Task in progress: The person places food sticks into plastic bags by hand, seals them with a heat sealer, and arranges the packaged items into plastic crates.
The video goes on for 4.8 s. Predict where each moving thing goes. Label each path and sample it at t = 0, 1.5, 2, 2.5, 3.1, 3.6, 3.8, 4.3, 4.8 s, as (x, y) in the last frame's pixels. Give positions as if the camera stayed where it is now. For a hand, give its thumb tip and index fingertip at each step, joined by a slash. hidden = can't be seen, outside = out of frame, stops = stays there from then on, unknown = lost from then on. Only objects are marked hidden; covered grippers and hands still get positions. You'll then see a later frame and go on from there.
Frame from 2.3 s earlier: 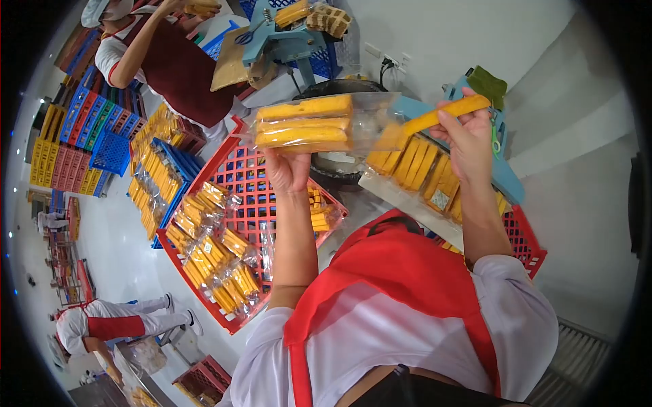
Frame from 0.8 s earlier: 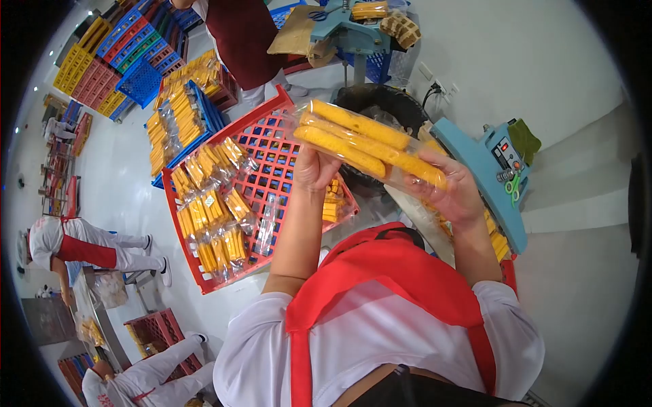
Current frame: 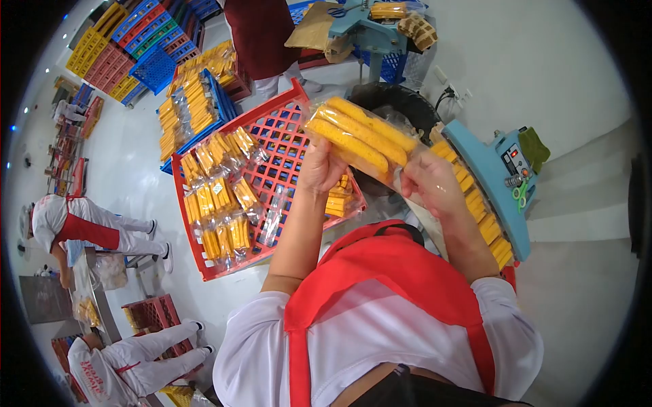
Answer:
clear bag of yellow food sticks: (359, 138) (347, 142) (318, 138) (344, 130) (325, 121) (329, 127) (323, 145) (350, 157) (339, 160)
left hand: (325, 140)/(341, 116) (357, 169)/(317, 121) (306, 169)/(280, 110) (339, 177)/(310, 122) (337, 153)/(316, 123) (307, 126)/(297, 102) (320, 134)/(309, 107) (313, 137)/(350, 130) (296, 136)/(330, 124)
right hand: (408, 169)/(408, 176) (343, 144)/(335, 132) (350, 150)/(321, 137) (352, 158)/(355, 97) (339, 165)/(339, 106) (354, 141)/(334, 115) (344, 153)/(334, 110) (310, 126)/(316, 146) (294, 129)/(306, 143)

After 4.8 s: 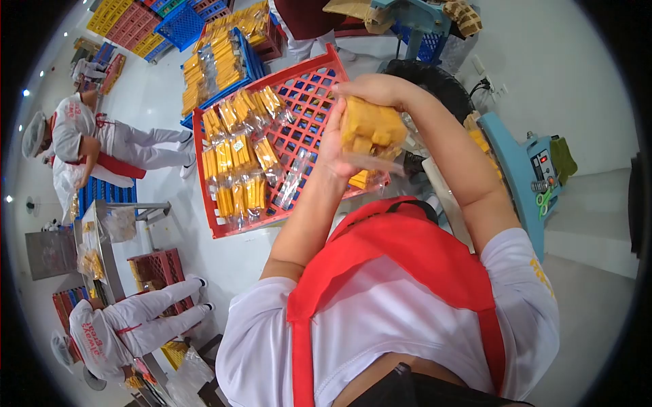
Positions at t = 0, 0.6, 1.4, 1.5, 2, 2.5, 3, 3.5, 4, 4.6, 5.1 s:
clear bag of yellow food sticks: (372, 130) (299, 183) (335, 185) (334, 185) (340, 187) stops
labelled clear bag of yellow food sticks: (266, 155) (266, 155) (266, 155) (266, 155) (262, 174) (302, 122) (334, 97) (300, 98) (328, 94) (342, 90) (328, 82)
left hand: (334, 98)/(372, 91) (263, 170)/(286, 162) (281, 182)/(285, 182) (282, 179)/(286, 180) (248, 165)/(249, 166) (215, 88)/(215, 79) (294, 108)/(282, 87) (275, 123)/(290, 84) (330, 109)/(305, 71) (342, 112)/(312, 61) (340, 119)/(321, 69)
right hand: (332, 91)/(343, 107) (314, 141)/(319, 142) (341, 185)/(342, 189) (344, 182)/(344, 187) (344, 159)/(346, 162) (336, 116)/(301, 129) (378, 108)/(336, 101) (378, 104)/(348, 74) (361, 129)/(363, 79) (367, 146)/(373, 72) (395, 94)/(353, 102)

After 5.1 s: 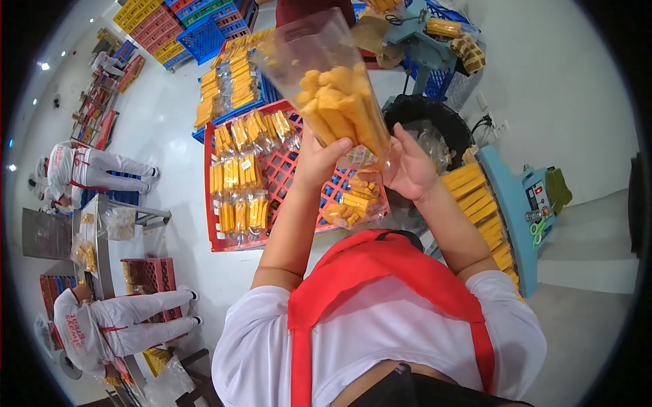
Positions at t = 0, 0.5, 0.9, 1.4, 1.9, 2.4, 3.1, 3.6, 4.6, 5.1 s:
labelled clear bag of yellow food sticks: (339, 110) (361, 117) (355, 113) (395, 126) (368, 153) (353, 160) (328, 165) (341, 149) (334, 188) (332, 188)
left hand: (348, 142)/(335, 97) (353, 116)/(346, 90) (355, 120)/(344, 95) (376, 154)/(379, 114) (355, 157)/(370, 124) (356, 147)/(391, 145) (296, 166)/(319, 157) (295, 199)/(306, 199) (270, 238)/(277, 240) (249, 184)/(252, 185)
right hand: (398, 125)/(360, 130) (395, 133)/(366, 128) (385, 148)/(392, 114) (405, 162)/(406, 121) (412, 162)/(414, 119) (392, 102)/(391, 111) (348, 144)/(353, 151) (355, 129)/(357, 137) (343, 195)/(345, 199) (345, 200)/(346, 204)

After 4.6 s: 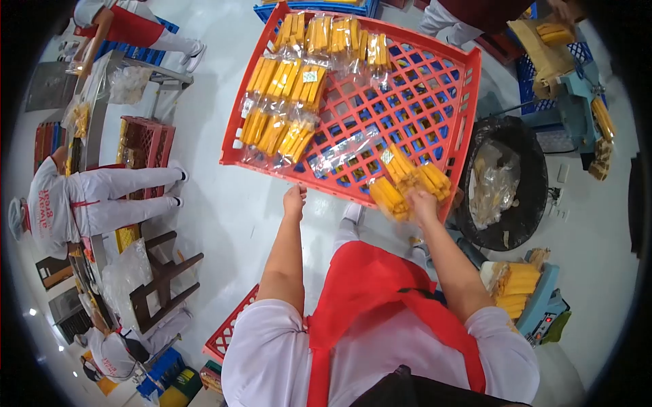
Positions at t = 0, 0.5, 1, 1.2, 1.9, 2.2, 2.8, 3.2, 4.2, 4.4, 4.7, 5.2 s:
labelled clear bag of yellow food sticks: (400, 168) (400, 168) (406, 185) (410, 195) (427, 250) stops
labelled clear bag of yellow food sticks: (309, 85) (310, 82) (409, 199) (454, 203) (527, 188) (526, 177) (456, 217) (451, 188) (410, 262) (419, 247) (414, 231) (429, 250)
left hand: (299, 184)/(305, 188) (303, 104)/(305, 106) (376, 153)/(370, 145) (474, 121)/outside (526, 246)/(519, 128) (533, 259)/(524, 145) (421, 180)/(495, 182) (329, 157)/(418, 141) (314, 188)/(398, 180) (350, 182)/(400, 172) (356, 173)/(388, 168) (358, 184)/(380, 183)
right hand: (410, 189)/(407, 195) (410, 201)/(407, 203) (454, 195)/(411, 175) (488, 244)/(454, 186) (551, 253)/(530, 203) (522, 256)/(555, 211) (594, 204)/(606, 157) (578, 230)/(579, 223) (458, 356)/(502, 288) (454, 330)/(497, 264) (454, 304)/(490, 242) (459, 320)/(488, 268)

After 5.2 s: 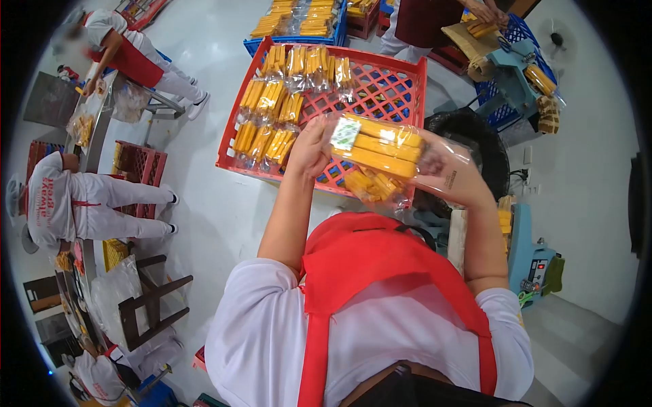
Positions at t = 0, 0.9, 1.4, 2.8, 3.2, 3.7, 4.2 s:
labelled clear bag of yellow food sticks: (377, 147) (412, 158) (397, 142) (436, 162) (433, 164) (423, 153) (417, 144)
left hand: (324, 116)/(339, 117) (354, 117)/(376, 119) (324, 109)/(365, 99) (437, 185)/(436, 127) (430, 126)/(455, 136) (417, 118)/(443, 124) (400, 115)/(433, 123)
right hand: (414, 183)/(413, 131) (453, 201)/(456, 141) (437, 176)/(438, 131) (467, 142)/(464, 128) (437, 116)/(430, 104) (419, 109)/(421, 96) (451, 83)/(467, 67)

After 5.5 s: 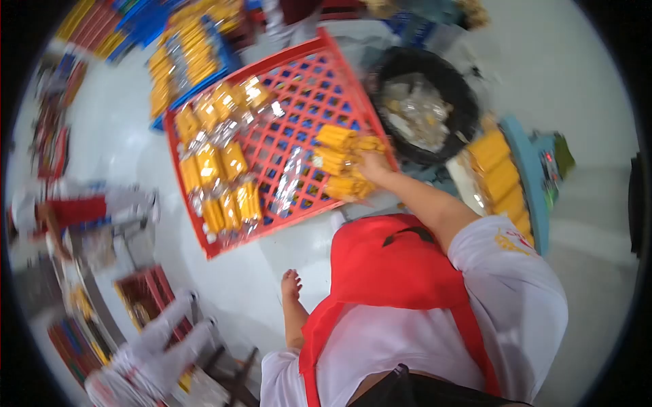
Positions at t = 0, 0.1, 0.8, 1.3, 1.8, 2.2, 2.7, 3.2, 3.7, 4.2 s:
clear bag of yellow food sticks: (488, 149) (488, 149) (488, 149) (486, 155) (483, 154) (482, 151) (482, 150) (484, 152) (479, 148) (501, 172)
clear bag of yellow food sticks: hidden (522, 252) (522, 252) (522, 252) (522, 252) (522, 252) (522, 252) (522, 252) (520, 252) (538, 245)
left hand: (294, 271)/(292, 270) (286, 255)/(282, 253) (517, 165)/(514, 158) (519, 160)/(515, 149) (510, 161)/(516, 144) (498, 163)/(500, 130) (501, 161)/(495, 139) (502, 161)/(498, 143) (496, 156)/(492, 145) (522, 177)/(516, 166)
right hand: (357, 165)/(359, 158) (369, 169)/(371, 164) (506, 226)/(496, 232) (527, 248)/(521, 244) (516, 165)/(519, 164) (513, 165)/(517, 163) (521, 195)/(527, 193) (526, 221)/(534, 221) (522, 247)/(535, 246) (545, 253)/(551, 242)

